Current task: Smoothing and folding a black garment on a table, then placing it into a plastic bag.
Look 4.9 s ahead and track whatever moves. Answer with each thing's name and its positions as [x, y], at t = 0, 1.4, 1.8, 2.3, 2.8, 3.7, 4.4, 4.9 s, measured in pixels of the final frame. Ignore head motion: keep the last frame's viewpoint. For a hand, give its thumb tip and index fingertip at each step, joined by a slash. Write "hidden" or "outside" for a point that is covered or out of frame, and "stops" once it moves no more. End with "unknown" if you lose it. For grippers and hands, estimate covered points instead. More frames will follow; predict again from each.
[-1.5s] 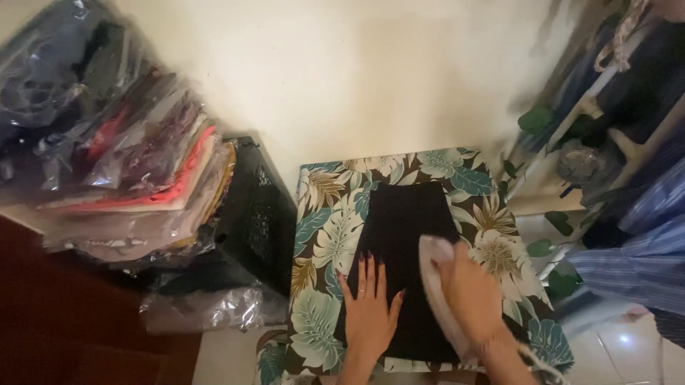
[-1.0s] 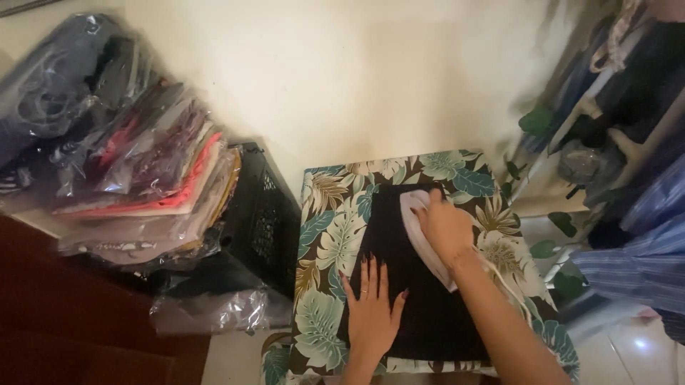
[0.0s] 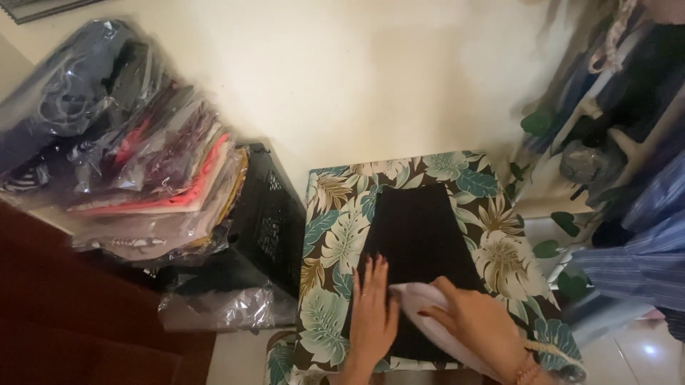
black shorts: [420, 265] [420, 265] [420, 265] [417, 279] [417, 287] [424, 287] [437, 291] [458, 290]
pale pink clothes iron: [439, 321] [497, 252] [513, 245] [521, 244] stops
left hand: [394, 293]/[385, 261] [416, 307]/[399, 273] [406, 313]/[384, 282] [346, 314]/[346, 300] [356, 318]/[354, 305] [359, 318]/[349, 333] [414, 224]/[422, 219] [438, 198]/[451, 195]
right hand: [421, 315]/[440, 297] [492, 220]/[518, 217] [473, 231]/[479, 213] [494, 325]/[514, 309] [538, 340]/[542, 328] [528, 350]/[522, 345] [506, 353]/[531, 310] [541, 329]/[546, 321]

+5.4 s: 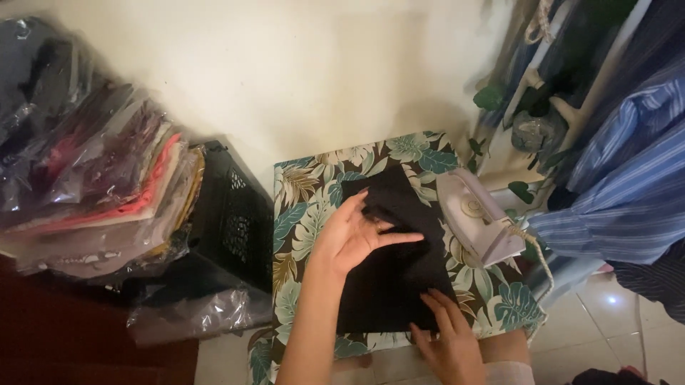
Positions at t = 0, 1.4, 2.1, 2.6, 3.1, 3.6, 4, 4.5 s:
black shorts: [396, 260] [386, 255] [381, 254] [381, 254] [382, 255] [382, 255] [384, 256] [383, 261]
left hand: [371, 193]/[371, 195] [311, 243]/[319, 245] [316, 286]/[300, 255] [312, 276]/[317, 256] [299, 262]/[306, 247] [301, 299]/[310, 283] [317, 324]/[328, 314] [333, 323]/[339, 318]
right hand: [414, 326]/[423, 294] [469, 288]/[455, 291] [450, 291]/[461, 275] [431, 312]/[449, 277] [469, 302]/[470, 276] [495, 303]/[480, 287] [501, 314]/[488, 305] [487, 317]/[490, 310]

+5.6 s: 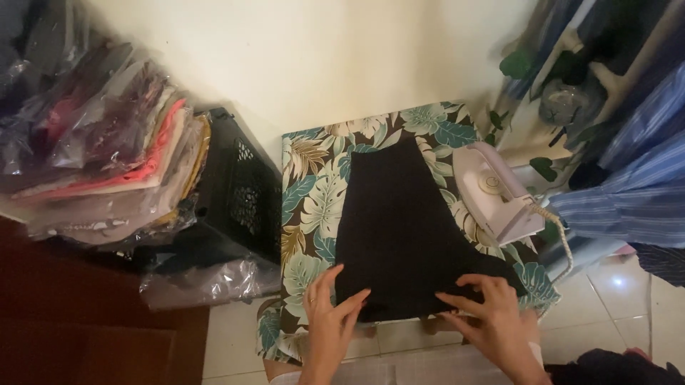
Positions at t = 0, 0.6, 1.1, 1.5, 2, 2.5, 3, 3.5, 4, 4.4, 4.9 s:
left hand: [358, 301]/[371, 290] [339, 309]/[341, 284] [361, 298]/[368, 284] [358, 290]/[365, 275] [328, 312]/[338, 274] [339, 311]/[341, 278] [340, 311]/[345, 283] [342, 305]/[338, 280] [336, 303]/[329, 278] [362, 314]/[349, 277] [372, 307]/[377, 306]
right hand: [444, 312]/[439, 294] [446, 298]/[445, 298] [418, 314]/[424, 295] [410, 301]/[411, 298] [423, 296]/[439, 297] [475, 312]/[477, 305] [510, 287]/[495, 308] [516, 293]/[540, 288] [521, 290]/[523, 280] [469, 308]/[476, 279] [468, 300]/[463, 295]

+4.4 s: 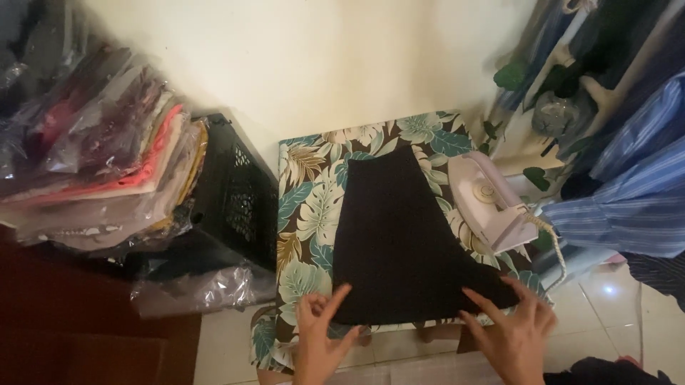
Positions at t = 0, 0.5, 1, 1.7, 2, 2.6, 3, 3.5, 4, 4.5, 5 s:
left hand: [359, 323]/[346, 286] [369, 317]/[374, 315] [341, 323]/[357, 318] [358, 313]/[362, 307] [364, 311]/[367, 301] [357, 304]/[376, 297] [386, 304]/[386, 283] [396, 284]/[396, 282] [394, 291]/[395, 289] [374, 313]/[373, 291] [329, 309]/[336, 292]
right hand: [465, 317]/[472, 288] [464, 309]/[460, 304] [476, 320]/[472, 314] [456, 311]/[453, 299] [434, 329]/[429, 312] [419, 309]/[417, 294] [418, 324]/[416, 316] [417, 325]/[412, 307] [405, 317]/[406, 317] [394, 314]/[399, 309] [392, 307]/[403, 293]

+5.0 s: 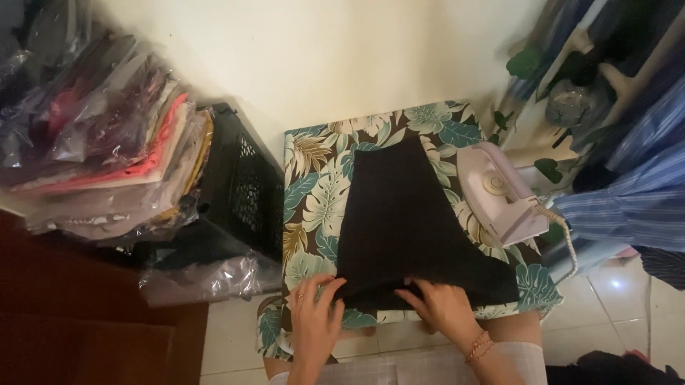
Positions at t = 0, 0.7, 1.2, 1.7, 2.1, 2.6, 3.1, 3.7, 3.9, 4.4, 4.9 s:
black shorts: [401, 230] [405, 234] [407, 234] [405, 235] [406, 236] [407, 233] [405, 233] [408, 234] [406, 235] [405, 249] [408, 266]
left hand: [337, 298]/[344, 281] [341, 312]/[349, 279] [339, 310]/[351, 283] [335, 317]/[365, 296] [342, 323]/[359, 298] [401, 306]/[399, 301] [370, 316]/[381, 308] [356, 302]/[356, 274] [348, 272]/[334, 252] [357, 285]/[330, 250] [349, 328]/[363, 312]
right hand: [399, 297]/[410, 283] [482, 286]/[496, 299] [489, 300]/[498, 310] [509, 314]/[504, 300] [527, 321]/[513, 305] [475, 300]/[471, 296] [503, 315]/[485, 305] [489, 298]/[488, 266] [490, 276]/[496, 250] [497, 291]/[498, 283] [515, 331]/[495, 305]

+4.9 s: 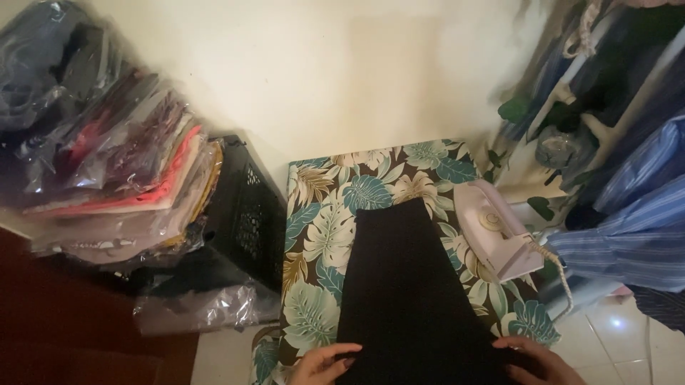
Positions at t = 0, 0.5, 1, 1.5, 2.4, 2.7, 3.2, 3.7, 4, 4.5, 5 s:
black shorts: [407, 299] [400, 251] [400, 249] [399, 249] [387, 254] [400, 244] [398, 246] [395, 248] stops
left hand: [347, 364]/[361, 347] [326, 256]/[326, 261] [329, 259]/[320, 246] [348, 242]/[346, 229] [355, 229]/[366, 221] [392, 238]/[397, 222] [392, 236]/[395, 236] [377, 244]/[387, 227] [374, 230]/[370, 237] [384, 239]/[387, 233] [362, 251]/[363, 237]
right hand: [514, 371]/[493, 342] [479, 248]/[477, 249] [462, 261]/[479, 235] [427, 264]/[422, 239] [399, 249]/[390, 247] [392, 264]/[387, 258] [398, 264]/[394, 259] [392, 253]/[389, 251] [405, 282]/[393, 274] [405, 285]/[393, 278] [408, 280]/[396, 271]

